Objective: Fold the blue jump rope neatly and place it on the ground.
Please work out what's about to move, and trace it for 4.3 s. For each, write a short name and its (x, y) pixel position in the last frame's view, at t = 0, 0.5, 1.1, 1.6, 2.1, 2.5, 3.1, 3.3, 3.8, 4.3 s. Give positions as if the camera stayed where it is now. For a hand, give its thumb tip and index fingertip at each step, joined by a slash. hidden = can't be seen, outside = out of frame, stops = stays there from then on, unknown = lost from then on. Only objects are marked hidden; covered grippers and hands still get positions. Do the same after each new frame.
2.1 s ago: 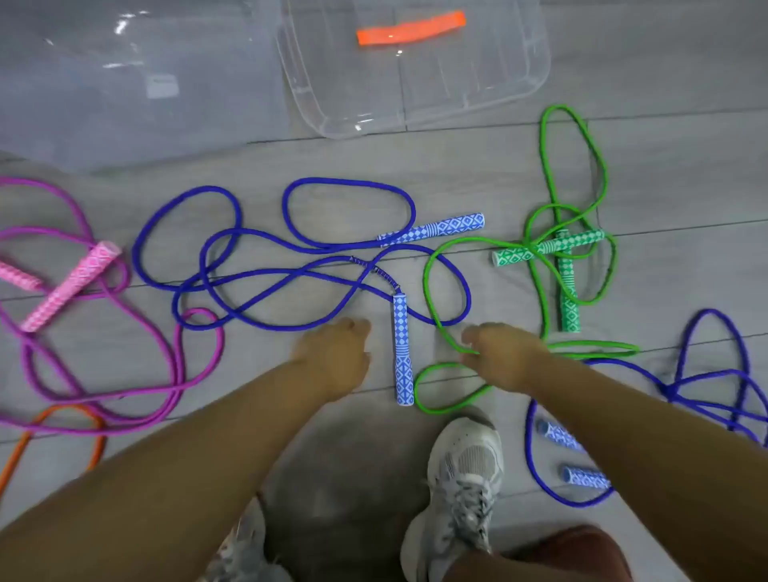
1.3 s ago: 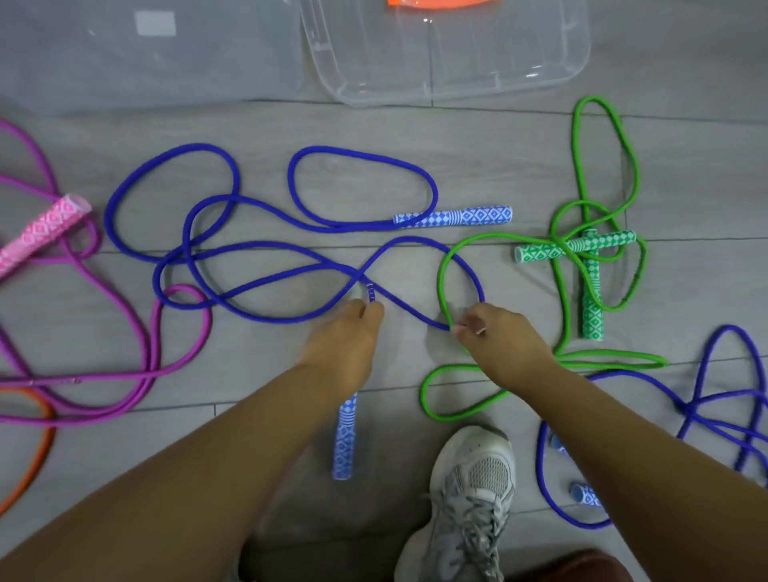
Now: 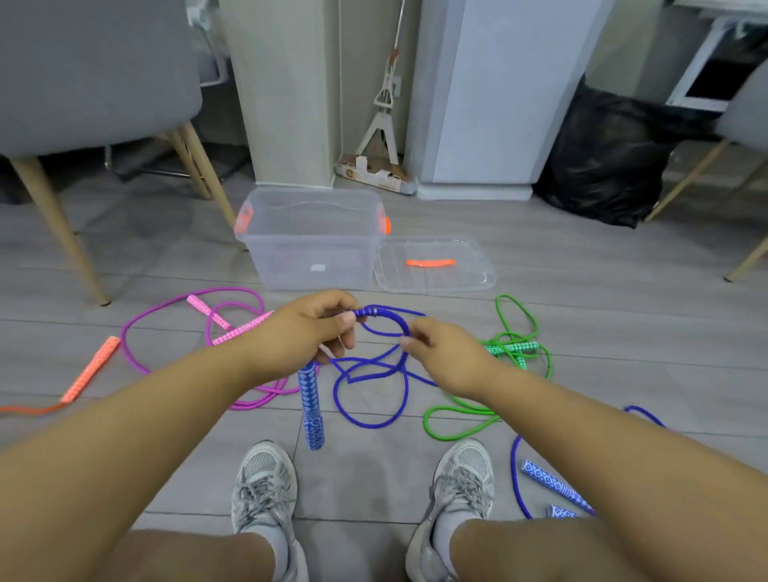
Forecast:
blue jump rope with patterned handles: (372, 354) (351, 366) (343, 390) (354, 371) (352, 358) (356, 360) (343, 355) (338, 366) (333, 356) (326, 375)
left hand: (350, 316)/(362, 323) (275, 371)/(253, 377) (335, 373)/(341, 353) (273, 302)/(265, 325) (315, 311)/(320, 313) (268, 274)/(273, 283) (308, 283)/(322, 292) (294, 278)/(311, 282) (244, 278)/(260, 274) (310, 304)/(324, 305)
right hand: (399, 338)/(407, 348) (430, 338)/(429, 338) (351, 319)/(334, 322) (436, 338)/(471, 360) (360, 355)/(360, 317) (348, 348)/(347, 353) (330, 357)/(336, 390) (330, 367)/(334, 383) (437, 369)/(441, 382) (351, 326)/(354, 353)

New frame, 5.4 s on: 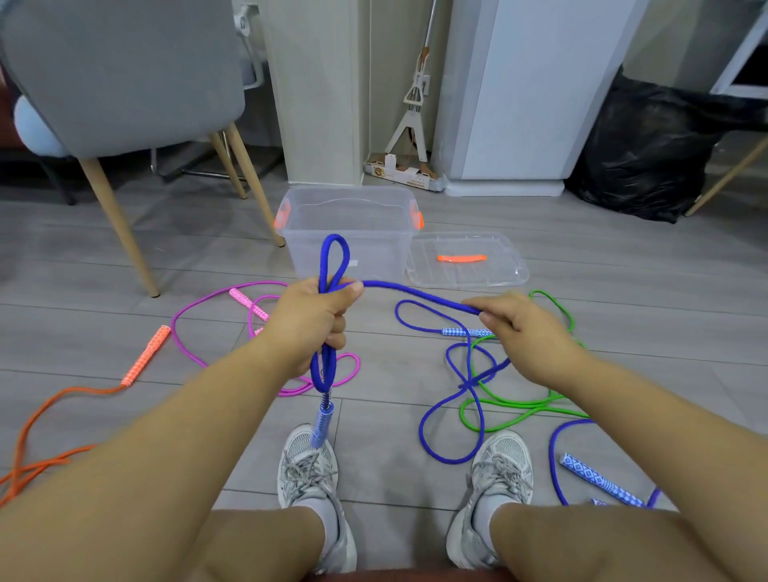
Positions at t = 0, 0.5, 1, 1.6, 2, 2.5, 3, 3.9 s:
blue jump rope with patterned handles: (360, 324) (367, 327) (355, 331) (331, 315) (348, 336) (371, 340) (333, 317) (367, 324)
left hand: (360, 287)/(353, 294) (371, 275)/(387, 286) (361, 278)/(373, 292) (310, 259)/(323, 277) (351, 281)/(362, 294) (385, 284)/(397, 320) (372, 294)/(352, 293) (382, 278)/(385, 294)
right hand: (480, 315)/(459, 302) (408, 298)/(402, 296) (400, 333)/(399, 324) (456, 345)/(454, 350) (391, 332)/(391, 347) (389, 296)/(391, 309) (464, 339)/(475, 353) (393, 312)/(388, 320)

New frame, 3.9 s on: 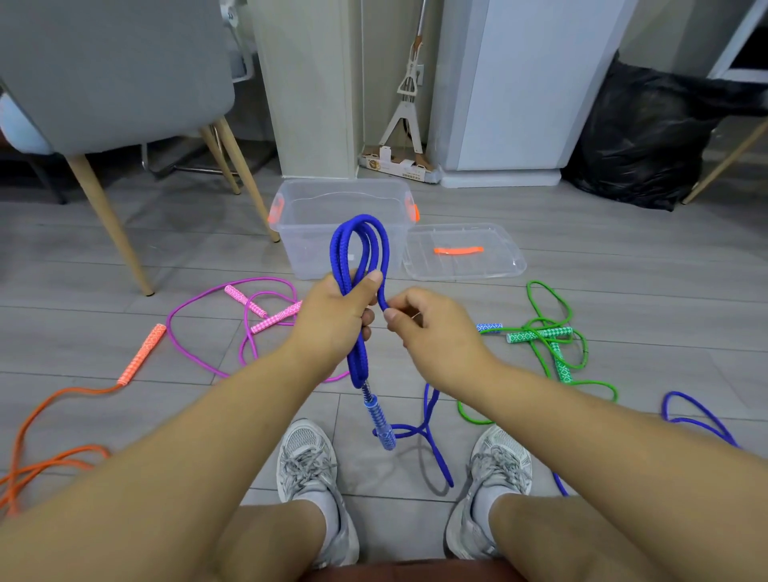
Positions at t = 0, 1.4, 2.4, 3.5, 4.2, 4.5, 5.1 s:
blue jump rope with patterned handles: (360, 318) (352, 325) (335, 315) (362, 311) (322, 296) (347, 312) (374, 329)
left hand: (375, 271)/(377, 287) (361, 286)/(363, 299) (365, 297)/(343, 299) (381, 277)/(388, 300) (333, 261)/(345, 277) (363, 283)/(368, 297) (394, 296)/(393, 325)
right hand: (386, 306)/(382, 314) (396, 322)/(396, 327) (464, 304)/(464, 312) (393, 317)/(387, 314) (477, 350)/(481, 354) (413, 340)/(418, 353) (395, 305)/(398, 326)

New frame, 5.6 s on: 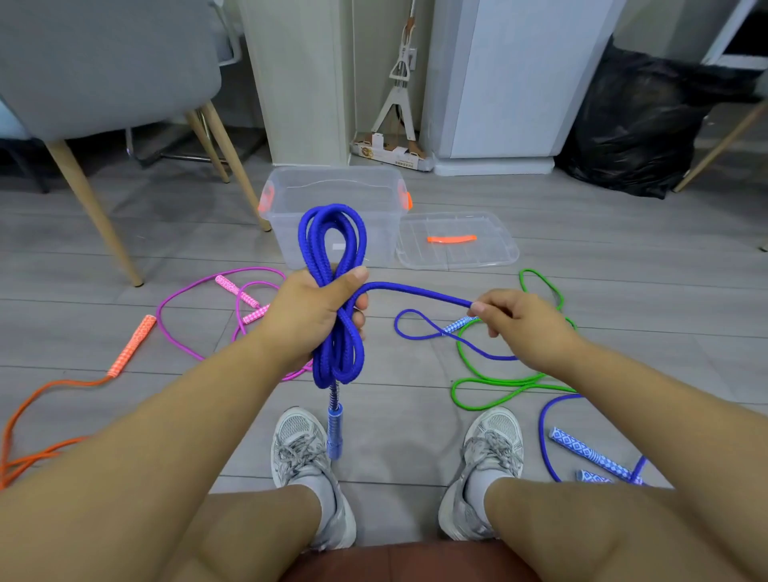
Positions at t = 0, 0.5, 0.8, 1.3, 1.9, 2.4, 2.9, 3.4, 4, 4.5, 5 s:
blue jump rope with patterned handles: (336, 300) (359, 312) (349, 314) (363, 327) (329, 297) (353, 298) (349, 296) (318, 285) (353, 311) (367, 325) (315, 297)
left hand: (365, 269)/(362, 293) (397, 281)/(390, 306) (396, 283)/(374, 306) (403, 301)/(382, 321) (348, 263)/(343, 286) (369, 270)/(375, 285) (363, 266)/(372, 278) (338, 242)/(329, 265) (388, 282)/(366, 300) (412, 343)/(397, 329) (338, 296)/(328, 296)
right hand: (472, 306)/(472, 320) (455, 280)/(440, 273) (458, 294)/(442, 287) (424, 287)/(412, 280) (477, 294)/(456, 287) (393, 309)/(378, 302) (394, 315)/(378, 311) (472, 346)/(476, 366) (408, 297)/(409, 327) (387, 291)/(403, 322) (469, 316)/(467, 332)

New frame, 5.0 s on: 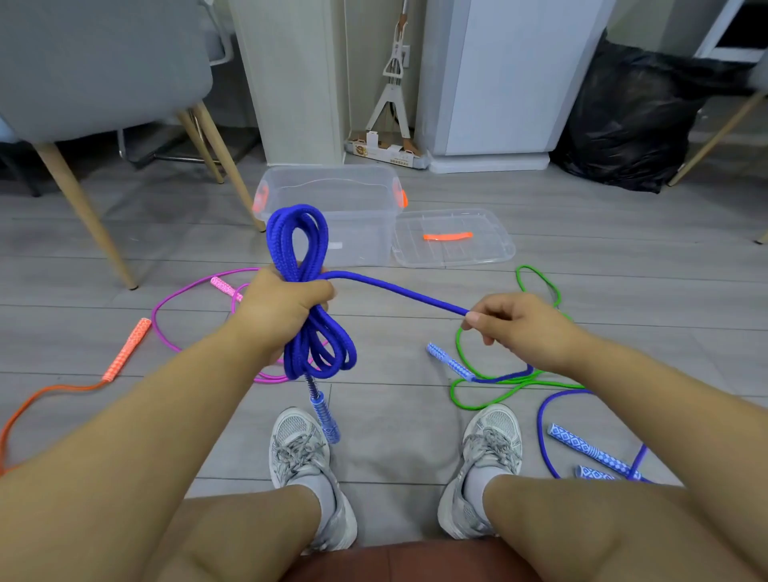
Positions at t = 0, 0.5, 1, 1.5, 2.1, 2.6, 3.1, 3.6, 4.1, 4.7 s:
blue jump rope with patterned handles: (308, 298) (333, 319) (378, 373) (349, 321) (329, 293) (344, 328) (374, 355) (344, 306) (325, 297) (369, 355)
left hand: (332, 296)/(321, 296) (359, 322)/(350, 314) (382, 396)/(371, 376) (388, 321)/(374, 286) (351, 266)/(334, 273) (379, 293)/(351, 307) (389, 374)/(380, 343) (373, 301)/(370, 271) (344, 271)/(326, 282) (396, 372)/(369, 355)
right hand: (464, 314)/(462, 330) (424, 281)/(413, 276) (398, 256)/(408, 255) (377, 328)/(395, 342) (394, 330)/(413, 346) (403, 298)/(395, 306) (363, 273)/(372, 272) (374, 299)/(375, 323) (376, 326)/(383, 346) (376, 277)/(376, 279)

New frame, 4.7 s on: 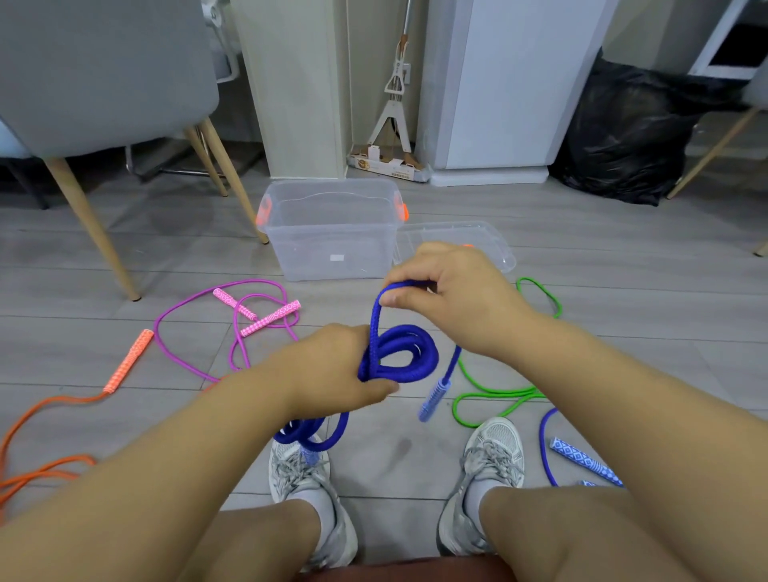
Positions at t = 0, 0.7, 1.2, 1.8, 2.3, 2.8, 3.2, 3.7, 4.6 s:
blue jump rope with patterned handles: (370, 370) (333, 309) (326, 325) (371, 356) (316, 306) (326, 330) (360, 372) (338, 312) (351, 330)
left hand: (396, 386)/(370, 369) (352, 291)/(344, 286) (333, 310)/(316, 317) (386, 372)/(391, 328) (341, 278)/(317, 292) (342, 321)/(313, 331) (375, 388)/(348, 377) (362, 286)/(355, 280) (350, 267)/(383, 310)
right hand: (377, 293)/(377, 295) (383, 335)/(374, 351) (387, 340)/(399, 353) (397, 314)/(408, 326) (395, 331)/(385, 345) (367, 319)/(373, 332) (364, 296)/(366, 303) (366, 312)/(360, 327) (355, 304)/(368, 328)

